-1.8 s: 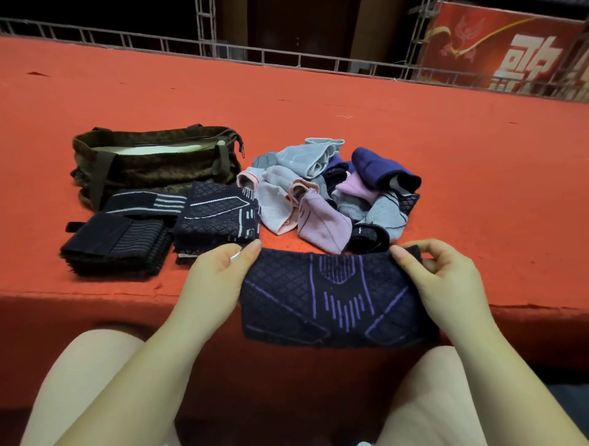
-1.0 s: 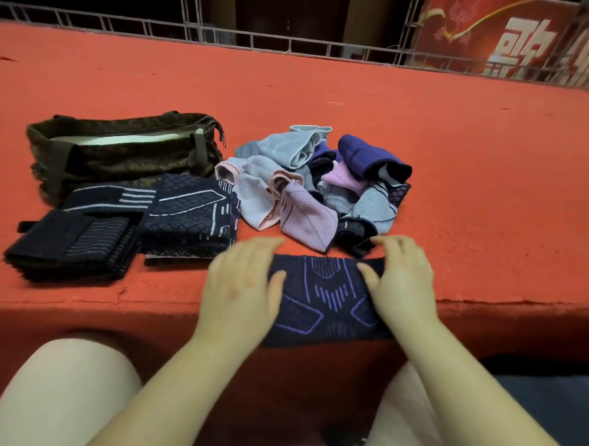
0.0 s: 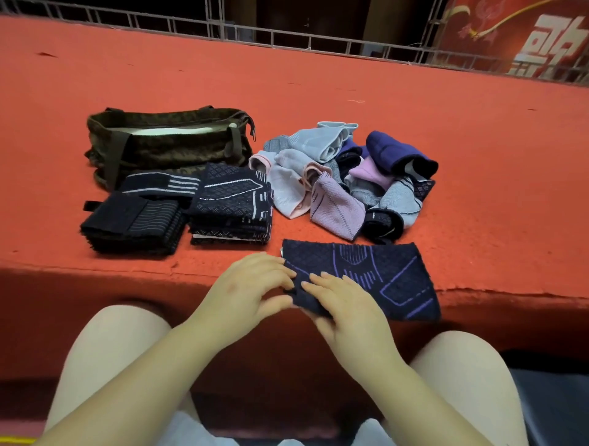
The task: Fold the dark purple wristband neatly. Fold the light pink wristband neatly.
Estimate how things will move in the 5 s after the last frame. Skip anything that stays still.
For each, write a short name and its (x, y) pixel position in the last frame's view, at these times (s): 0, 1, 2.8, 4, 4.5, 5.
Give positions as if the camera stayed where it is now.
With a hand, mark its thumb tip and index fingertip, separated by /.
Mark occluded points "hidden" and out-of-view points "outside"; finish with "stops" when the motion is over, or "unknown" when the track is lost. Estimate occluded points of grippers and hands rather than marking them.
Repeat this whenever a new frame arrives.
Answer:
dark wristband with purple stripes: (359, 279) (396, 288) (250, 188) (230, 199) (227, 184) (227, 184)
black patterned wristband with light pink lining: (337, 208) (337, 208) (337, 208) (337, 208) (337, 208) (347, 219)
left hand: (295, 298)/(290, 288) (387, 256)/(374, 250) (236, 171)/(243, 170) (227, 194)/(221, 169) (280, 184)/(288, 175) (325, 222)/(324, 220)
right hand: (307, 313)/(302, 287) (424, 290)/(435, 294) (243, 149)/(258, 155) (230, 194)/(235, 171) (332, 210)/(345, 187) (355, 224)/(357, 220)

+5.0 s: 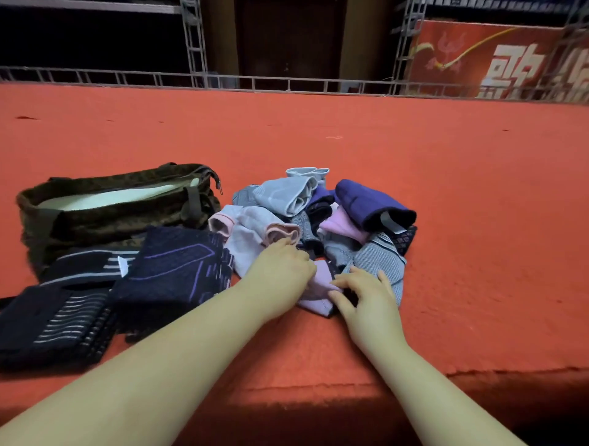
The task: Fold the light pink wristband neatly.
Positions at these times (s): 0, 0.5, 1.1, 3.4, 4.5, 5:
black patterned wristband with light pink lining: (318, 286) (291, 388) outside (273, 427) outside outside
left hand: (291, 295)/(290, 292) (280, 356)/(292, 353) (214, 417)/(232, 392) (141, 368)/(169, 368) outside outside/(216, 432)
right hand: (329, 291)/(331, 284) (317, 361)/(320, 335) outside/(251, 428) (386, 353)/(361, 370) outside (318, 410)/(326, 438)

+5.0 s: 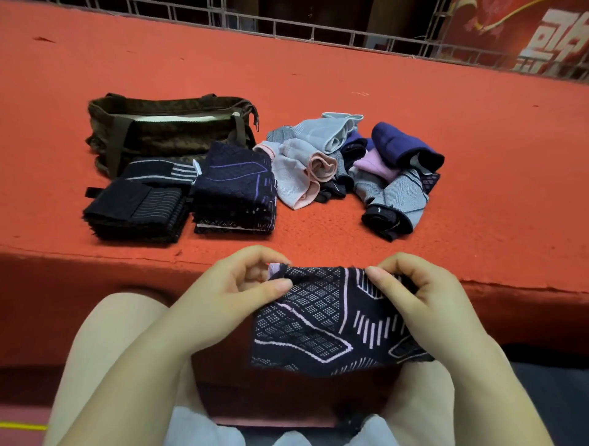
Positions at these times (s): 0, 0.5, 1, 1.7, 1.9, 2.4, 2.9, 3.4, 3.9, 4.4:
black patterned wristband with light pink lining: (339, 319) (339, 310) (330, 317) (353, 260) (359, 261) (376, 262) (373, 265) (384, 280) (373, 271) (320, 262)
left hand: (290, 292)/(295, 272) (267, 252)/(271, 245) (260, 224)/(266, 241) (329, 261)/(327, 235) (317, 311)/(330, 266) (336, 277)/(320, 275) (341, 253)/(340, 243) (370, 251)/(355, 243) (368, 278)/(367, 262) (312, 219)/(316, 210)
right hand: (365, 271)/(371, 287) (372, 264)/(374, 283) (349, 312)/(366, 303) (377, 242)/(385, 216) (347, 290)/(344, 250) (315, 302)/(317, 262) (360, 279)/(368, 261) (404, 274)/(430, 253) (398, 269)/(407, 275) (333, 256)/(326, 251)

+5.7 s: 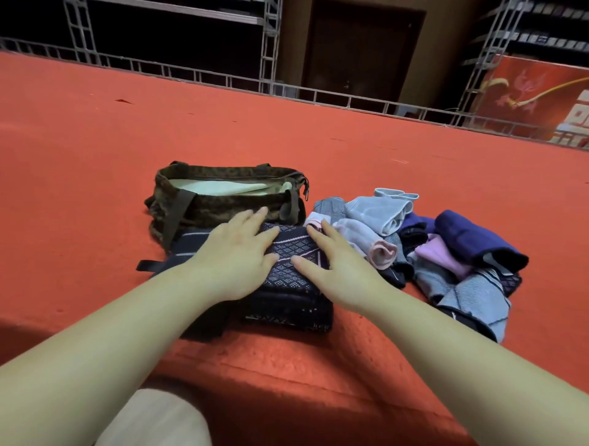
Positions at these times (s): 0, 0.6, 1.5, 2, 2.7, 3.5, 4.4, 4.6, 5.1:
black white-striped wristband with gray lining: (477, 304) (477, 304) (477, 309) (465, 335) outside (408, 443) (385, 394) (392, 394) (445, 441)
left hand: (280, 247)/(279, 217) (278, 266)/(278, 236) (468, 315)/(436, 302) (428, 319)/(442, 323) (396, 417)/(405, 439) (337, 367)/(369, 381) (246, 326)/(269, 320) (254, 326)/(277, 321) outside/(437, 398)
right hand: (293, 256)/(307, 221) (289, 271)/(304, 240) (487, 312)/(513, 306) (478, 351)/(502, 321) outside/(405, 428) (469, 411)/(453, 438) (573, 400)/(558, 418) (587, 401)/(571, 418) (507, 383)/(503, 419)

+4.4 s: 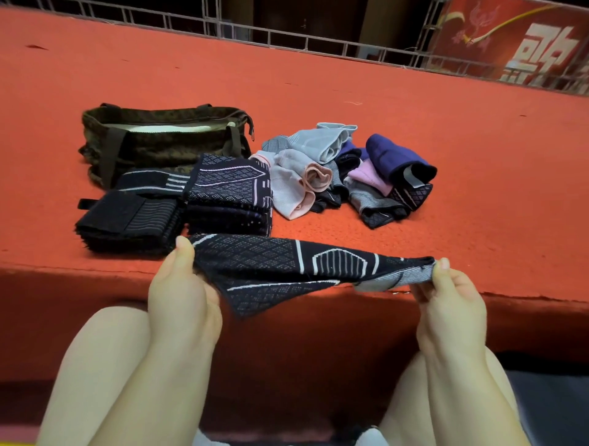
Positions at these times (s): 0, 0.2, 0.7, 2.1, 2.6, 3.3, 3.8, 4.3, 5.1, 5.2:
black white-striped wristband with gray lining: (304, 269) (308, 267) (340, 287) (310, 298) (295, 320) (298, 309) (280, 302) (349, 284) (353, 271) (352, 269)
left hand: (185, 235)/(206, 229) (193, 233)/(212, 228) (353, 292)/(338, 262) (292, 258)/(296, 275) (321, 274)/(313, 284) (291, 257)/(291, 266) (216, 196)/(215, 230) (270, 236)/(279, 255) (309, 305)/(309, 254) (293, 294)/(299, 258)
right hand: (442, 257)/(429, 268) (449, 254)/(434, 265) (385, 242)/(381, 267) (406, 256)/(392, 266) (344, 291)/(343, 290) (328, 296)/(322, 259) (318, 321)/(319, 322) (413, 238)/(420, 245) (386, 277)/(398, 250) (374, 275)/(391, 247)

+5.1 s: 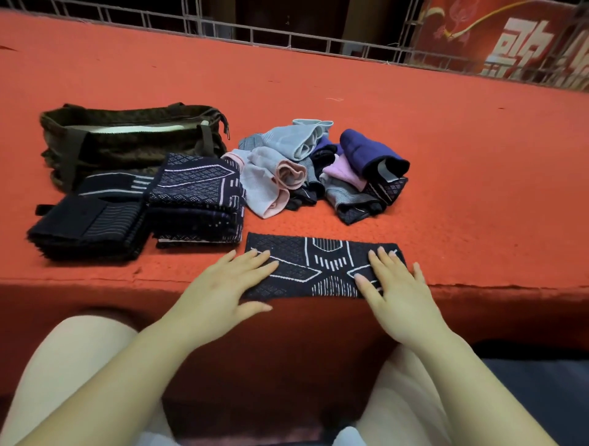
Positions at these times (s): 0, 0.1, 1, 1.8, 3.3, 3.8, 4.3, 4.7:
black white-striped wristband with gray lining: (323, 268) (322, 266) (357, 265) (348, 270) (191, 172) (191, 188) (192, 188) (197, 200)
left hand: (277, 305)/(279, 252) (263, 294)/(269, 257) (351, 239)/(336, 239) (348, 273)/(352, 258) (177, 168)/(175, 139) (183, 190)/(183, 161) (183, 188)/(185, 160) (261, 154)/(259, 148)
right hand: (358, 272)/(371, 244) (346, 271)/(364, 242) (373, 254)/(394, 231) (362, 255)/(382, 260) (211, 166)/(220, 128) (206, 188)/(212, 164) (203, 183)/(217, 162) (282, 175)/(295, 156)

